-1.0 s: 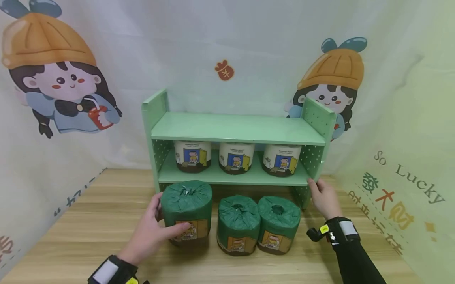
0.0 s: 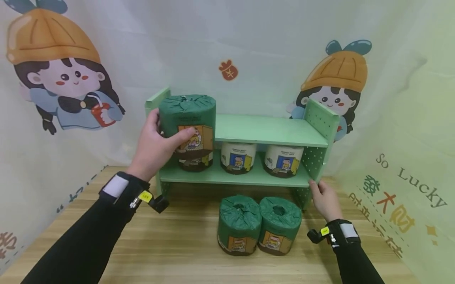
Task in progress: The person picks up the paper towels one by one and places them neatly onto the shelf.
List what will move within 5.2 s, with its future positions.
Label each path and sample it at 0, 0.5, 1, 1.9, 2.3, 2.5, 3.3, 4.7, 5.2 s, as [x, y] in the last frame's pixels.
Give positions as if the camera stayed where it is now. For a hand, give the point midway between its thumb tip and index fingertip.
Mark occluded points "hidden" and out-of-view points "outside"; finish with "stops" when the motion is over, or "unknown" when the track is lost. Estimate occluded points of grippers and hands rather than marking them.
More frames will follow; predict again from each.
green wrapped paper roll: [188, 126] [191, 117] [189, 110] stops
left hand: [179, 120] [180, 111] [178, 107] [176, 105] [175, 109] [176, 114] [207, 172] [226, 211] [227, 213]

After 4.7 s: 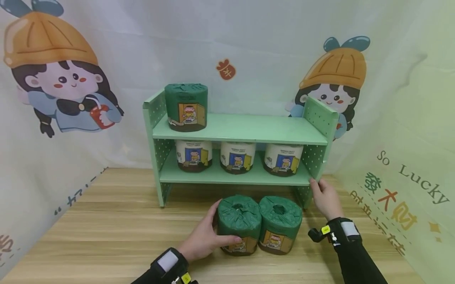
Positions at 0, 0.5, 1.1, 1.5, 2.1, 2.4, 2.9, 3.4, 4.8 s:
green wrapped paper roll: [239, 226] [238, 226] [237, 226] [237, 226] [237, 226] [236, 224] [236, 219] [235, 203] [232, 125]
left hand: [226, 211] [227, 213] [227, 213] [227, 212] [226, 211] [226, 209] [225, 205] [225, 189] [217, 116]

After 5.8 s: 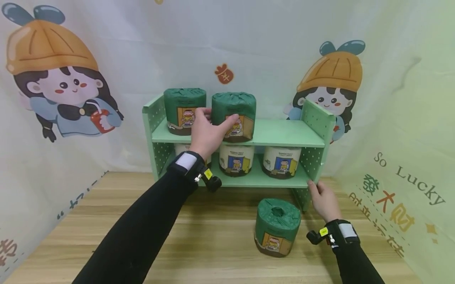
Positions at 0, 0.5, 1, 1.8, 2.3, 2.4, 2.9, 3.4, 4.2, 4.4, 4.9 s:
left hand: [218, 115] [220, 112] [220, 112] [222, 125] [235, 159] [236, 165] [243, 184] [255, 205] [258, 213] stops

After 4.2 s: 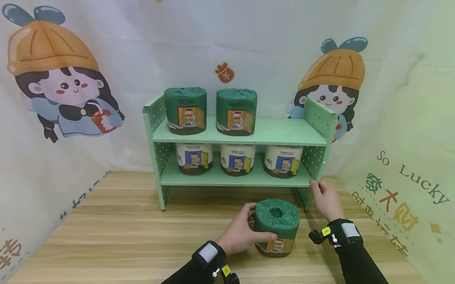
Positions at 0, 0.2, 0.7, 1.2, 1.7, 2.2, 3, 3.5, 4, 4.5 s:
green wrapped paper roll: [277, 228] [277, 228] [276, 228] [278, 224] [281, 219] [287, 195] [297, 142] [289, 127] [287, 123] hidden
left hand: [259, 212] [260, 212] [260, 211] [262, 207] [265, 201] [269, 177] [275, 126] [269, 115] [267, 115] unknown

